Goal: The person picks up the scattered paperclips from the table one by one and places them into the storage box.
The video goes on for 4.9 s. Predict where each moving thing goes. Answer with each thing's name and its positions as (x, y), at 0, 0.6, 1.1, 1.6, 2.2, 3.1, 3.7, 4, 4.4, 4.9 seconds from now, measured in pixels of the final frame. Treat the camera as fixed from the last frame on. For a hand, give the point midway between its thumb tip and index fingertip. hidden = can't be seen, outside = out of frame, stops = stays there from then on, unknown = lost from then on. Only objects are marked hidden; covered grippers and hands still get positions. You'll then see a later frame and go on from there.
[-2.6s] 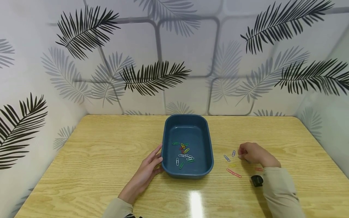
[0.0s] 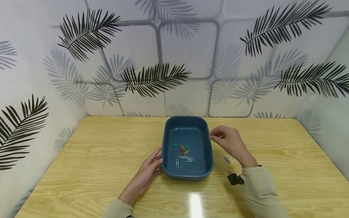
yellow paperclip: (210, 139) (207, 139) (190, 147) stops
yellow paperclip: (233, 167) (233, 167) (233, 167) (233, 167) (233, 167) (233, 167) (231, 166) (231, 164) (233, 151) (227, 141)
right hand: (209, 134) (206, 135) (208, 134) (209, 135) (224, 144) (227, 159) (228, 162) (229, 161) (229, 148) (223, 138)

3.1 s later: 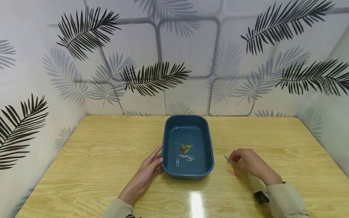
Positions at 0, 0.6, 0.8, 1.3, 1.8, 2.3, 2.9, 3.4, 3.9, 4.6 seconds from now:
yellow paperclip: (233, 166) (232, 165) (232, 164) (234, 150) (227, 140) (220, 138) (212, 141) (210, 145) (186, 154) (186, 154)
right hand: (228, 159) (228, 161) (229, 160) (229, 148) (223, 137) (218, 134) (211, 138) (208, 140) (207, 140) (215, 139)

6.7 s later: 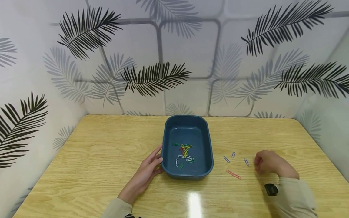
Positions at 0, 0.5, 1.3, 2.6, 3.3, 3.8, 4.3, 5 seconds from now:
pink paperclip: (258, 170) (257, 169) (246, 155) (210, 158) (185, 165) stops
right hand: (252, 163) (252, 163) (241, 152) (208, 152) (207, 156) (209, 155) (226, 148) (228, 165)

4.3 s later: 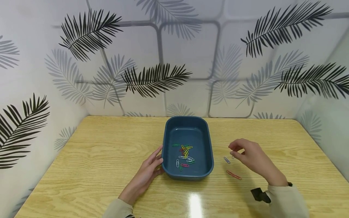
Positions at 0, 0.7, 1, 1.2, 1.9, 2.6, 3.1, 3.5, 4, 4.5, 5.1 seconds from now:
pink paperclip: (238, 177) (236, 176) (235, 176) (236, 176) (236, 174) (233, 162) (222, 146) (213, 137) (210, 139) (209, 141) (190, 154)
right hand: (226, 148) (228, 165) (228, 169) (229, 169) (232, 167) (230, 158) (219, 142) (212, 133) (209, 134) stops

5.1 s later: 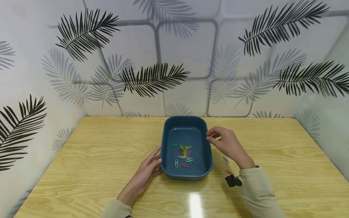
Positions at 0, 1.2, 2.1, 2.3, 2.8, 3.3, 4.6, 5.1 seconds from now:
pink paperclip: (229, 172) (229, 172) (228, 172) (228, 172) (229, 171) (232, 151) (207, 142) (207, 142)
right hand: (206, 135) (216, 150) (225, 168) (226, 168) (227, 166) (227, 147) (206, 136) (205, 136)

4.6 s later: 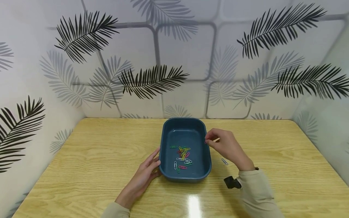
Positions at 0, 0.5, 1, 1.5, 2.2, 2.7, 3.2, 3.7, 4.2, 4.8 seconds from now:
pink paperclip: (206, 144) (205, 143) (189, 157) stops
right hand: (204, 138) (204, 138) (204, 138) (204, 138) (220, 137) (239, 147) (240, 158) (239, 159) (239, 159) (240, 155)

